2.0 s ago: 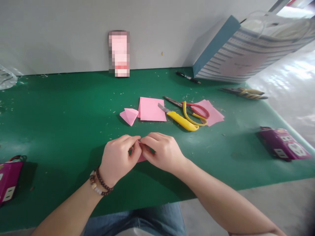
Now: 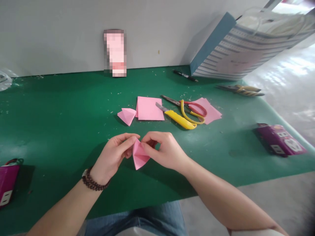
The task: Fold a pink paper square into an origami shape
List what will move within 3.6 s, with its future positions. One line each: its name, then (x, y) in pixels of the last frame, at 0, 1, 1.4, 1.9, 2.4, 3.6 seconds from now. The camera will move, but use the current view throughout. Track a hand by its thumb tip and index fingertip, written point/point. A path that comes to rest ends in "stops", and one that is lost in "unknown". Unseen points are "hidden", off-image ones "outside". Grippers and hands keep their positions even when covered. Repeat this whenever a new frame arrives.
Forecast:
folded pink paper: (140, 154) (139, 152) (138, 150) (133, 143) (134, 143) (135, 137)
left hand: (139, 137)/(138, 142) (135, 141)/(133, 150) (134, 141)/(133, 145) (130, 143)/(134, 141) (132, 139)/(135, 137) (136, 137)/(134, 129)
right hand: (144, 144)/(143, 150) (143, 143)/(146, 150) (142, 146)/(144, 148) (141, 144)/(140, 144) (142, 137)/(140, 131) (143, 138)/(138, 136)

